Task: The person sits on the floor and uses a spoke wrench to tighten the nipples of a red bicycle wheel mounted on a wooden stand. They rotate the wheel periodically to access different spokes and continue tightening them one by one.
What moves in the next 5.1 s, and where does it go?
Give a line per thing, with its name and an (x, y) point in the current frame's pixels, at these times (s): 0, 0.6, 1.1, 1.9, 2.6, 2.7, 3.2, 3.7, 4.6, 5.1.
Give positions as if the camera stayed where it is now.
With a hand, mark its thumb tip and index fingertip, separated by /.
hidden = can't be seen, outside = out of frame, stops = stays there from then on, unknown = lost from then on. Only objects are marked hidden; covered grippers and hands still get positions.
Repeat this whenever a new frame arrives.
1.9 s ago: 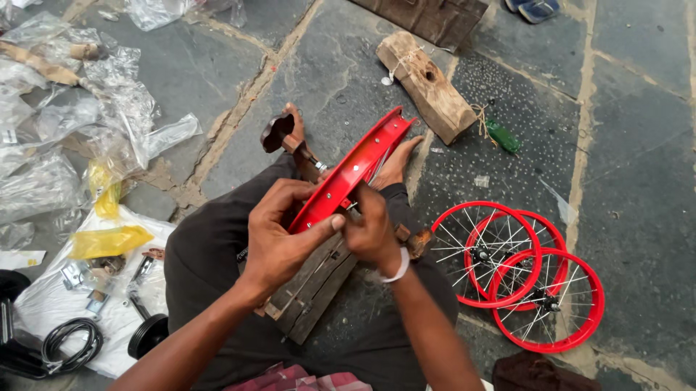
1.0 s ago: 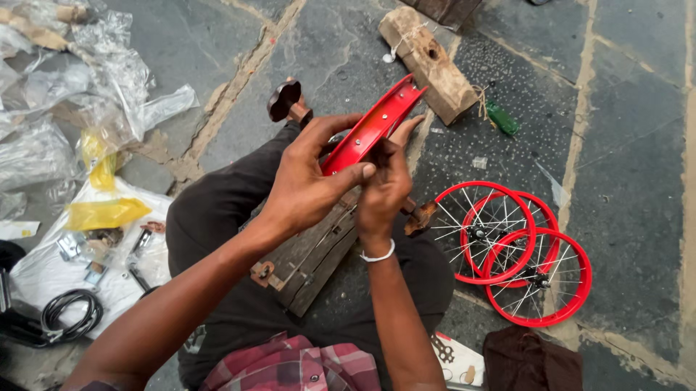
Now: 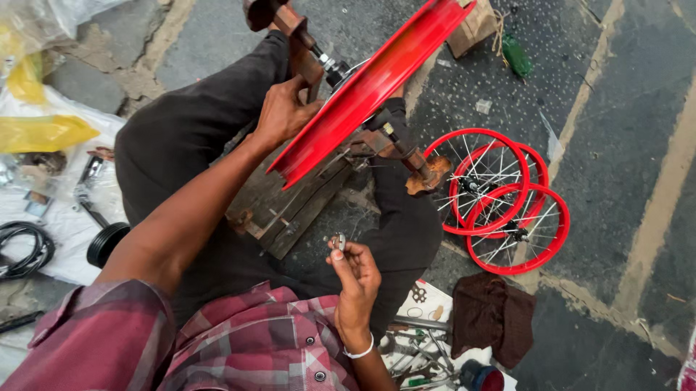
red spoked bicycle wheel: (368, 89) (368, 89) (368, 89) (365, 91) (374, 96) (376, 99) (373, 92) (360, 92) (349, 103) (355, 101)
small round metal spoke wrench: (338, 243) (324, 226) (309, 202) (330, 180) hidden hidden hidden (336, 156) stops
left hand: (322, 100)/(307, 87) (326, 97)/(304, 97) (324, 95)/(300, 96) (287, 143)/(283, 121) (309, 144)/(297, 148) (314, 140)/(304, 145) (353, 117)/(347, 90) (217, 113)/(239, 127) (274, 184)/(277, 183) (305, 196)/(287, 162)
right hand: (338, 252)/(338, 245) (320, 237)/(323, 230) (289, 206)/(305, 203) (317, 194)/(325, 180) (328, 179)/(327, 143) (328, 164)/(336, 137) (355, 145)/(364, 127) (329, 177)/(335, 165) (333, 164)/(333, 155) (333, 164)/(334, 157)

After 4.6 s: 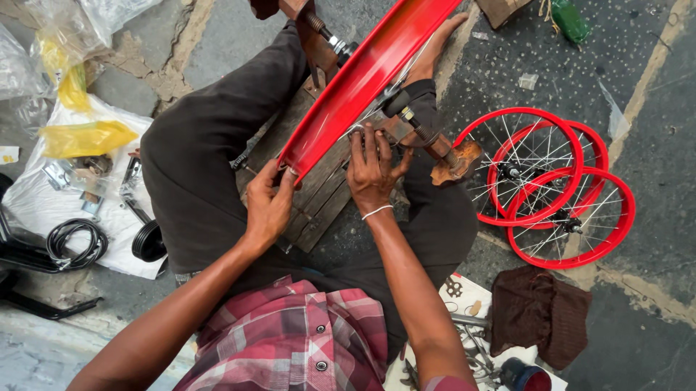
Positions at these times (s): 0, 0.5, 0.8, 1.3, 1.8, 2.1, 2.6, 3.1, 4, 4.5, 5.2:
red spoked bicycle wheel: (368, 78) (369, 76) (369, 76) (367, 73) (372, 68) (370, 72) (377, 65) (371, 55) (383, 63) (376, 62) (374, 55)
small round metal spoke wrench: (357, 130) (357, 131) (358, 131) (356, 130) (356, 128) (356, 130) (352, 154) hidden hidden hidden hidden
left hand: (292, 169)/(296, 168) (318, 181)/(298, 147) (321, 175)/(300, 154) (314, 175)/(295, 154) (353, 151)/(312, 82) (315, 171)/(294, 144) (294, 178)/(282, 153) (308, 107)/(296, 119) (325, 114)/(318, 95) (321, 115)/(311, 88) (310, 92)/(299, 91)
right hand: (356, 145)/(355, 136) (356, 146)/(356, 137) (356, 146)/(356, 138) (355, 146)/(356, 137) (353, 145)/(355, 135) (355, 145)/(356, 136) (345, 167)/(352, 156) (325, 114)/(334, 83) (332, 135)/(325, 76) (323, 116)/(351, 98) (337, 120)/(360, 93)

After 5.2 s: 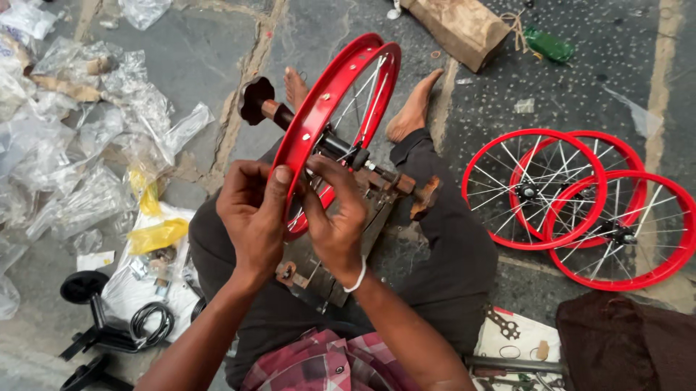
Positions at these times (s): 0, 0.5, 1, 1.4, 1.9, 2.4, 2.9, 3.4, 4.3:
red spoked bicycle wheel: (337, 133) (343, 132) (335, 124) (361, 118) (347, 120) (350, 132) (350, 138) (348, 139) (337, 137)
small round metal spoke wrench: hidden hidden hidden hidden (354, 207) (359, 190) (359, 188) (359, 188) (348, 208)
left hand: (277, 170)/(274, 171) (289, 177)/(285, 168) (283, 174)/(281, 163) (295, 176)/(295, 163) (249, 182)/(277, 178) (264, 200)/(278, 205) (290, 230)/(298, 233) (307, 239)/(294, 219) (286, 237)/(271, 220)
right hand: (305, 185)/(315, 163) (301, 178)/(306, 160) (297, 190)/(309, 163) (315, 193)/(318, 170) (345, 220)/(357, 205) (356, 202)/(358, 189) (358, 200)/(358, 188) (358, 200)/(359, 187) (344, 217)/(349, 206)

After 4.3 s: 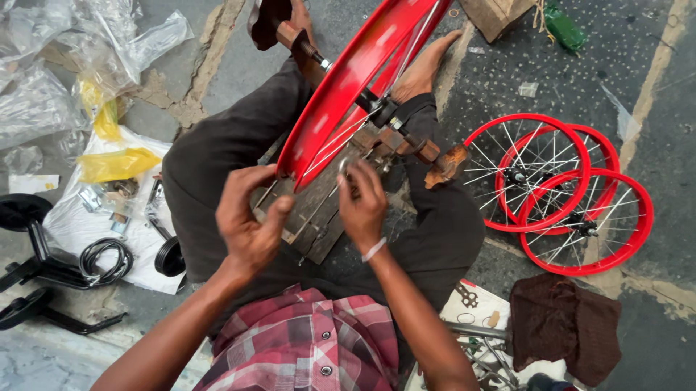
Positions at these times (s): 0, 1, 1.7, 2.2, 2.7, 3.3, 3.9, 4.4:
red spoked bicycle wheel: (359, 87) (356, 80) (359, 85) (357, 80) (372, 78) (345, 91) (355, 109) (354, 107)
small round metal spoke wrench: (347, 167) hidden hidden hidden hidden (351, 152) (357, 154) (358, 155)
left hand: (292, 193)/(275, 171) (296, 127)/(290, 106) (296, 129)/(290, 115) (306, 122)/(305, 105) (341, 83)/(330, 42) (230, 147)/(250, 155) (275, 186)/(283, 190) (306, 203)/(289, 169)
right hand: (342, 177)/(348, 165) (298, 122)/(321, 102) (317, 152)/(306, 98) (306, 139)/(325, 111) (350, 108)/(358, 92) (347, 170)/(350, 157) (354, 166)/(358, 153) (355, 166)/(358, 153)

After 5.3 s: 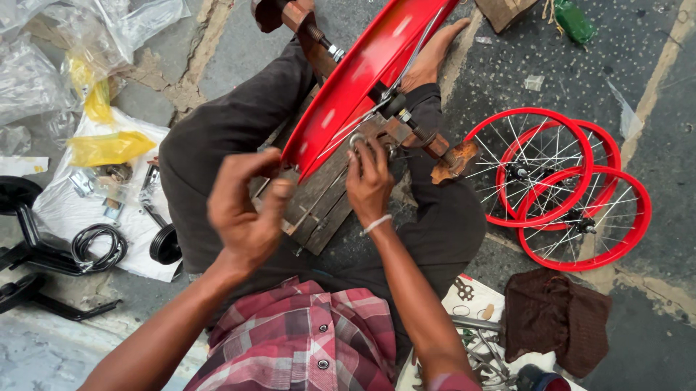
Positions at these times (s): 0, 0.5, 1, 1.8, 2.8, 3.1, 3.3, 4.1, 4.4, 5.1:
red spoked bicycle wheel: (364, 85) (385, 65) (407, 60) (360, 79) (355, 55) (355, 55) (355, 55) (381, 60) (402, 64) (395, 61)
small round metal spoke wrench: (358, 142) hidden hidden (368, 217) (374, 209) (394, 207) (386, 203) (349, 201) (347, 196) (356, 199)
left hand: (292, 180)/(274, 153) (294, 139)/(288, 138) (307, 105)/(298, 85) (285, 103)/(292, 99) (376, 89)/(348, 94) (395, 91)/(372, 94) (395, 88)/(374, 90) (395, 88)/(375, 90) (397, 87)/(376, 91) (391, 84)/(370, 87)
right hand: (353, 154)/(355, 143) (316, 141)/(320, 121) (313, 109)/(332, 89) (363, 219)/(370, 209) (369, 221)/(379, 213) (386, 217)/(397, 208) (379, 211)/(388, 202) (330, 189)/(346, 181) (334, 180)/(340, 168) (339, 182)/(357, 200)

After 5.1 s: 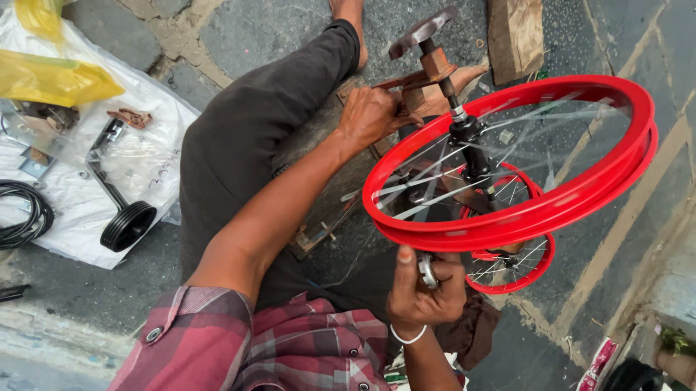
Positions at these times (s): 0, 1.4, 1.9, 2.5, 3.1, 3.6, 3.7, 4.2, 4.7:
red spoked bicycle wheel: (507, 163) (454, 123) (455, 125) (451, 121) (415, 94) (413, 87) (410, 88) (418, 92) (427, 92)
small round metal spoke wrench: (427, 272) (421, 189) (447, 184) (483, 177) (371, 162) (364, 133) (363, 131) (366, 130) (369, 127)
left hand: (421, 125)/(393, 113) (384, 191)/(363, 188) (426, 183)/(410, 170) (467, 172)/(463, 147) (272, 92)/(280, 103) (293, 157)/(286, 160) (294, 160)/(288, 162) (314, 171)/(311, 167) (324, 173)/(321, 168)
right hand: (410, 248)/(423, 269) (410, 202)/(437, 184) (418, 191)/(448, 177) (473, 194)/(482, 178) (363, 175)/(373, 162) (359, 151)/(363, 138) (358, 151)/(362, 137) (362, 149)/(365, 135) (366, 146)/(369, 133)

